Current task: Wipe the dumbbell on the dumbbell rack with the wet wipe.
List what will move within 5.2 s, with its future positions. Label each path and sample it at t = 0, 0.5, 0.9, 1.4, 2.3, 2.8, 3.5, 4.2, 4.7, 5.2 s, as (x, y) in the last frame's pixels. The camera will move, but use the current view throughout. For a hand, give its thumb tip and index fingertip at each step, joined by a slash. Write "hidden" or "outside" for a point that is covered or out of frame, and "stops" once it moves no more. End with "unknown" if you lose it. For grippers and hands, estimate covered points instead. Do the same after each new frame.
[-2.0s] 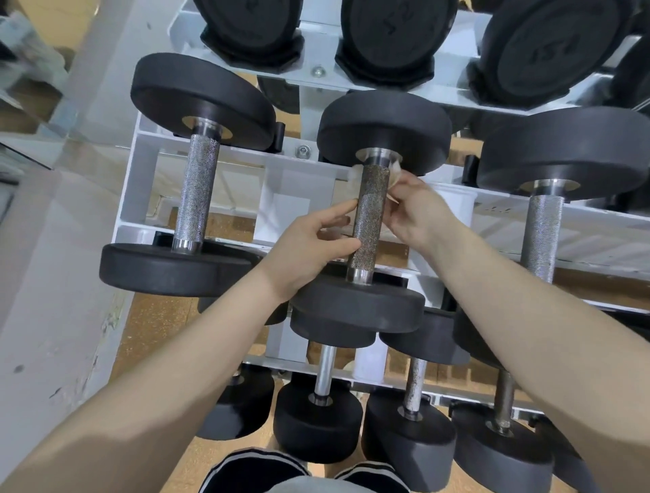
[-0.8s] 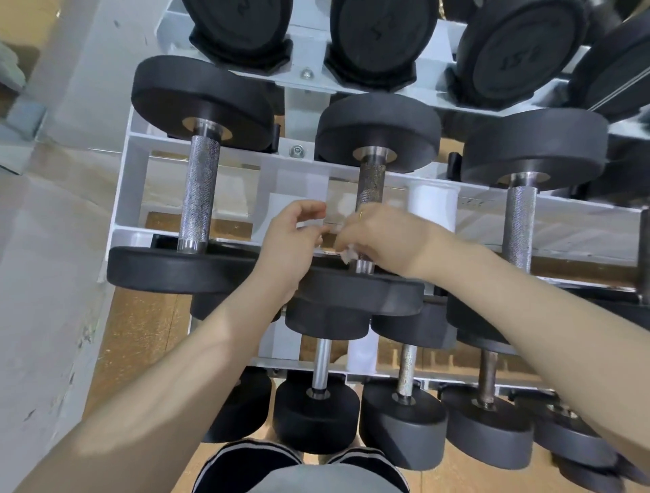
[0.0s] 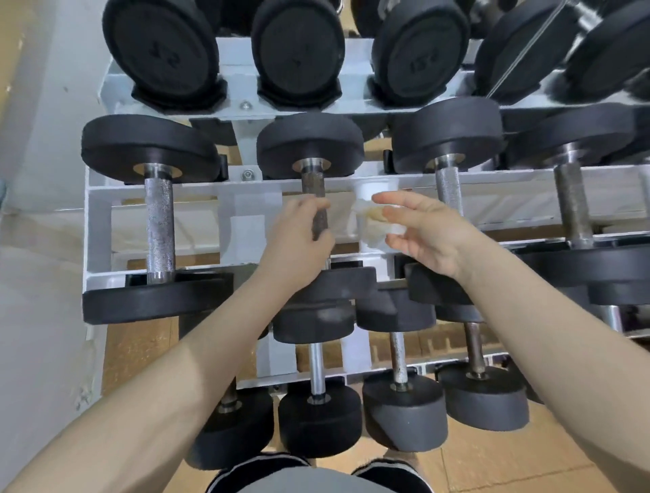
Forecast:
white wet wipe: (374, 224) (483, 218) (520, 214) (540, 196) (527, 197) (531, 218) (500, 199) (473, 203) (467, 205) (463, 213)
left hand: (328, 223)/(333, 192) (477, 200)/(483, 210) (512, 197)/(531, 204) (538, 182)/(571, 194) (499, 194)/(502, 183) (487, 193)/(511, 191) (473, 199)/(489, 186) (455, 226)/(453, 197) stops
right hand: (377, 211)/(371, 200) (485, 216)/(480, 197) (522, 203)/(508, 192) (521, 193)/(531, 190) (537, 179)/(523, 179) (553, 202)/(548, 228) (507, 188)/(490, 186) (471, 210)/(456, 204) (472, 212)/(484, 217) (466, 228)/(449, 216)

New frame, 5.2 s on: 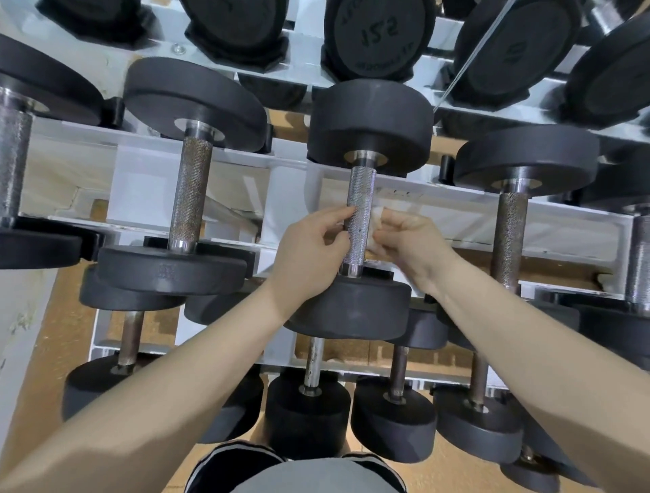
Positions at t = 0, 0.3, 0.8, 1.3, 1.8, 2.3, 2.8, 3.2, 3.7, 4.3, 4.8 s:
white wet wipe: (375, 224) (380, 178) (384, 189) (361, 216) (343, 242) (335, 247) (330, 255) (392, 195) (365, 205) (334, 216) (375, 246)
left hand: (345, 233)/(355, 204) (334, 241)/(353, 207) (332, 239)/(354, 204) (330, 242)/(357, 203) (318, 241)/(329, 211) (302, 236)/(316, 208) (297, 230)/(314, 208) (335, 223)/(327, 171) (335, 231)/(357, 197) (334, 220)/(337, 196) (346, 226)/(356, 204)
right hand: (376, 242)/(358, 224) (374, 205)/(357, 177) (387, 207)/(377, 205) (390, 233)/(353, 217) (369, 238)/(336, 237) (360, 247)/(341, 252) (336, 258)/(348, 264) (401, 194)/(402, 204) (362, 236)/(345, 224) (369, 191)/(344, 212) (373, 235)/(367, 251)

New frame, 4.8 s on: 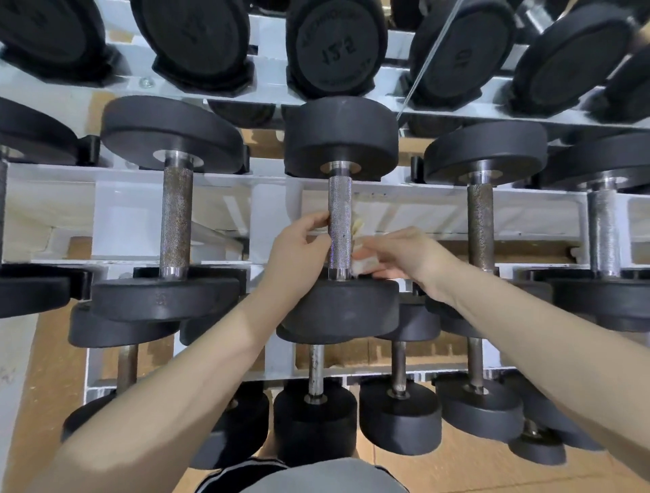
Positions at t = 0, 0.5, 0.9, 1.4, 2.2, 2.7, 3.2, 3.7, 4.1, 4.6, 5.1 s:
white wet wipe: (362, 249) (424, 270) (508, 267) (526, 204) (492, 207) (495, 265) (501, 251) (493, 228) (500, 205) (483, 247) hidden
left hand: (332, 233)/(339, 212) (433, 256)/(434, 232) (505, 251)/(505, 255) (503, 245)/(486, 212) (473, 268)/(481, 221) (474, 250)/(487, 209) (473, 251)/(469, 217) (473, 250)/(470, 214) (472, 249)/(476, 212) (456, 247)/(460, 222) (442, 244)/(441, 222)
right hand: (358, 239)/(354, 254) (433, 255)/(472, 252) (518, 257)/(511, 243) (544, 203)/(529, 199) (489, 210)/(496, 213) (504, 261)/(491, 257) (493, 255)/(500, 250) (482, 234)/(487, 225) (501, 202)/(501, 196) (495, 257)/(483, 257) (480, 253)/(471, 256)

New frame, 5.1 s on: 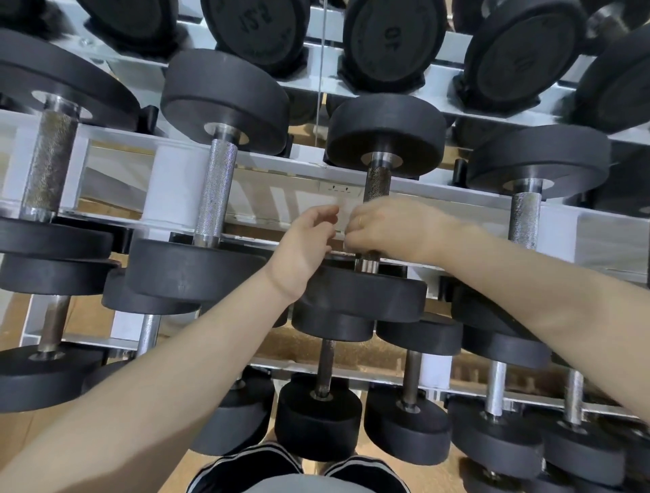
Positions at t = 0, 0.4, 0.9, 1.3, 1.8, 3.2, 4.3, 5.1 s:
white wet wipe: hidden hidden hidden (363, 181) (381, 181) (391, 243) (354, 180) (345, 232)
left hand: (327, 226)/(337, 206) (321, 227)/(336, 207) (337, 222)/(332, 195) (357, 233)/(364, 205) (373, 226)/(360, 199) (371, 224)/(361, 200) (345, 210)/(340, 189) (333, 207)/(331, 185)
right hand: (377, 245)/(361, 246) (372, 255)/(365, 255) (367, 235)/(363, 232) (381, 192)/(374, 188) (396, 187)/(386, 182) (391, 245)/(391, 236) (373, 180)/(363, 179) (364, 237)/(359, 242)

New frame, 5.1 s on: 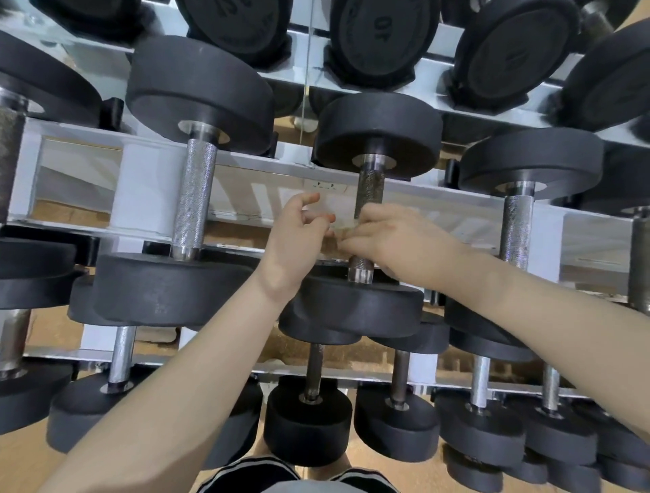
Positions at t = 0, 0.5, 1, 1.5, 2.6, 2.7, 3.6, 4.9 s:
white wet wipe: (338, 240) (354, 232) (370, 224) (385, 216) (354, 172) (354, 175) (353, 221) (604, 267)
left hand: (324, 214)/(322, 189) (365, 220)/(366, 190) (368, 228)/(361, 191) (368, 226)/(363, 190) (327, 208)/(331, 183) (324, 210)/(325, 182) (362, 265)/(337, 251) (528, 277)/(521, 257)
right hand: (358, 245)/(353, 250) (376, 201)/(362, 184) (382, 210)/(364, 192) (384, 218)/(379, 203) (378, 177)/(362, 170) (363, 205)/(356, 203) (372, 235)/(363, 239) (621, 239)/(608, 248)

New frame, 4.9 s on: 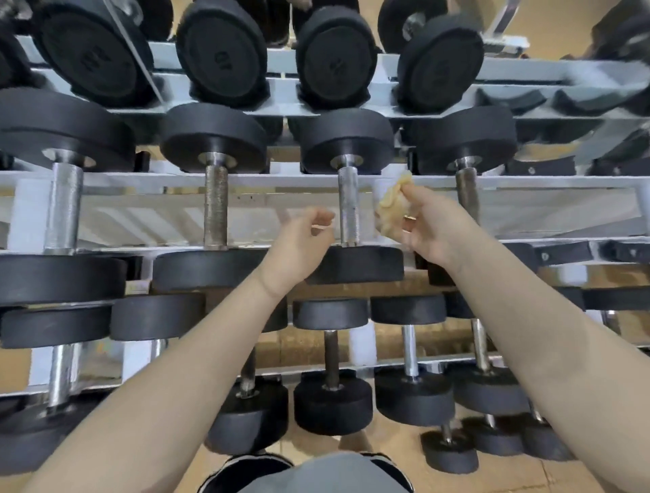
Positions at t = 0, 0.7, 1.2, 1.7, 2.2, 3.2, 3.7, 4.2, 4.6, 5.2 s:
white wet wipe: (393, 206) (367, 179) (368, 188) (367, 203) (368, 229) (363, 170) (349, 190) (351, 221) (338, 197) (343, 194)
left hand: (332, 224)/(335, 211) (356, 209)/(347, 176) (354, 210)/(344, 178) (352, 213)/(347, 179) (353, 213)/(343, 177) (350, 226)/(342, 213) (357, 234)/(344, 247) (356, 244)/(344, 246) (361, 242)/(343, 245) (353, 245)/(346, 250)
right hand: (398, 183)/(388, 190) (362, 174)/(363, 173) (372, 185)/(371, 181) (368, 209)/(372, 202) (368, 226)/(365, 223) (364, 173)/(364, 182) (355, 188)/(353, 186) (366, 227)/(360, 227) (346, 199)/(340, 202) (356, 184)/(350, 198)

